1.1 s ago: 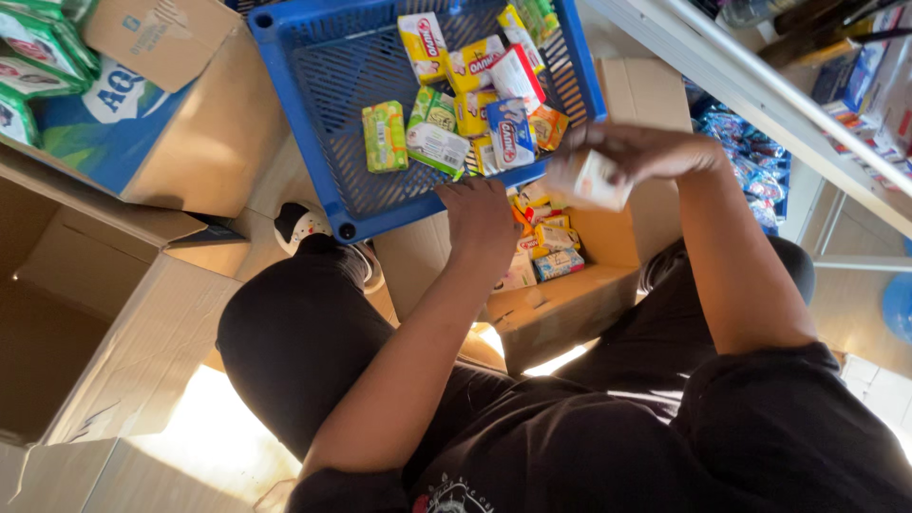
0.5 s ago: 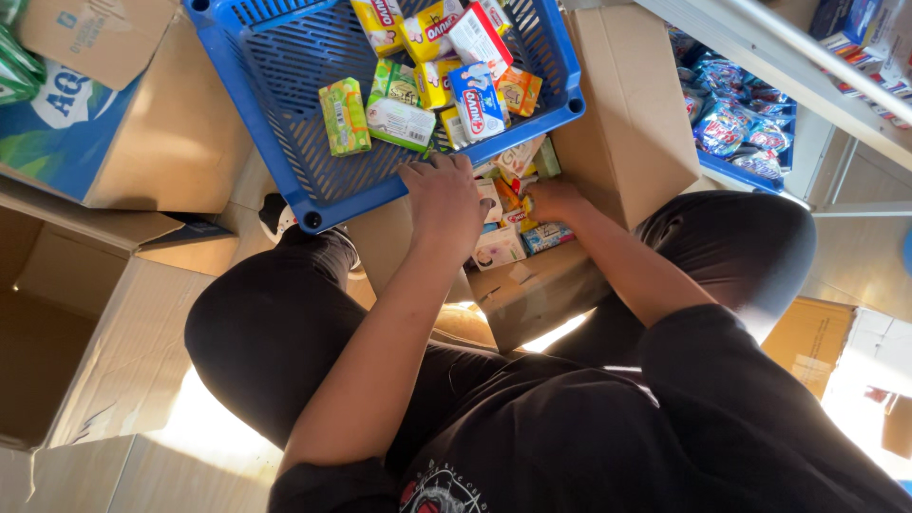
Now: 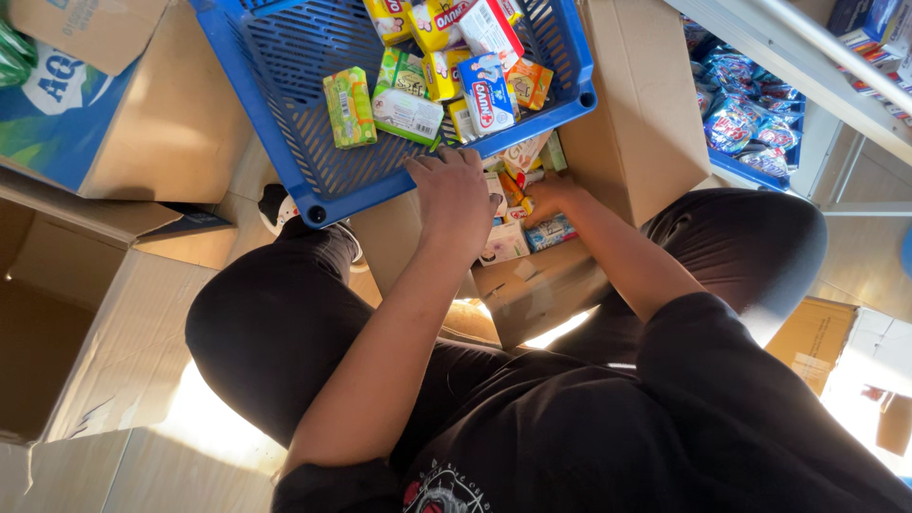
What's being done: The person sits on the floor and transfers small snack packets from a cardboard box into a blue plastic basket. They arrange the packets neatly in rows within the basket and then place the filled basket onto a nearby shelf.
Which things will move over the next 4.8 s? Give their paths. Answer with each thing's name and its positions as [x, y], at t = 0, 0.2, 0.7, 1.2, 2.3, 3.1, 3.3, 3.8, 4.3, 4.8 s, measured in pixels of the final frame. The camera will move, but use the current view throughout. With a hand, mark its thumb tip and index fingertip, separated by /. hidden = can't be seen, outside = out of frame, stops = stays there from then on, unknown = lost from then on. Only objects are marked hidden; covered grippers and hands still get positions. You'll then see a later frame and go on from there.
yellow Nuvo packet: hidden hidden [576, 181] [370, 24] [288, 36] stops
light blue packet: [550, 232] [550, 232] [550, 232] [550, 232] [549, 230] [602, 167] [586, 74] [537, 61] stops
red Nuvo packet: hidden hidden hidden hidden hidden [579, 197] [552, 115] [549, 108] stops
right hand: [531, 229]/[528, 196] [538, 235]/[532, 210] [577, 210]/[558, 176] [564, 158]/[559, 156] [533, 240]/[524, 201] [594, 202]/[568, 167] [596, 61]/[584, 34] [545, 217]/[545, 203] [529, 203]/[523, 183] [509, 212]/[504, 204]

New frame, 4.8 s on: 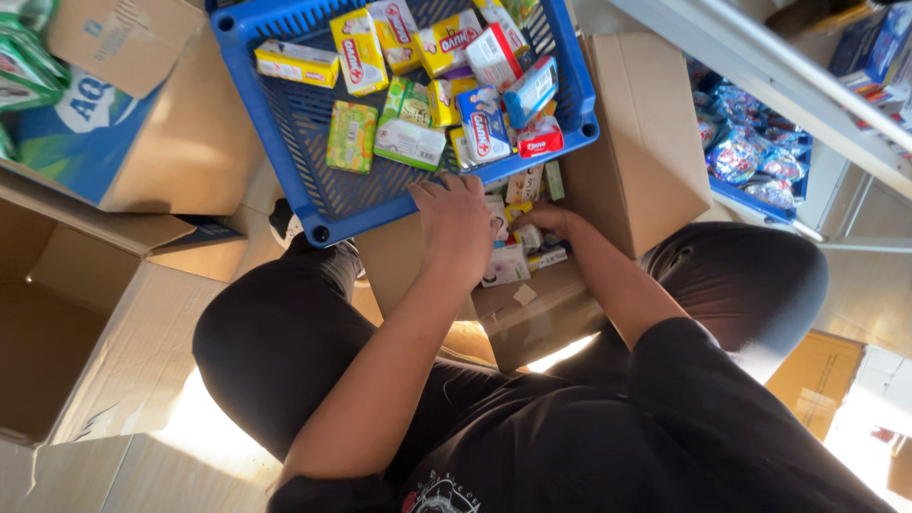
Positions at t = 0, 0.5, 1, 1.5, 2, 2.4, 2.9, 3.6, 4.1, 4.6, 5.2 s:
yellow packet with white label: [519, 214] [584, 238] [451, 134] stops
orange packet: hidden [538, 239] [380, 44] [362, 58] stops
bunch of red and white Nuvo packets: hidden hidden [531, 240] [518, 241] [516, 239] [524, 238] [574, 150] [495, 131] stops
right hand: [510, 232]/[506, 224] [577, 248]/[555, 216] [566, 158]/[550, 154] [521, 259]/[511, 219] [527, 253]/[524, 236] [532, 254]/[528, 230] [608, 137]/[572, 117] [540, 261]/[530, 249] [550, 240]/[540, 231] [544, 254]/[528, 225] [535, 252]/[522, 234]

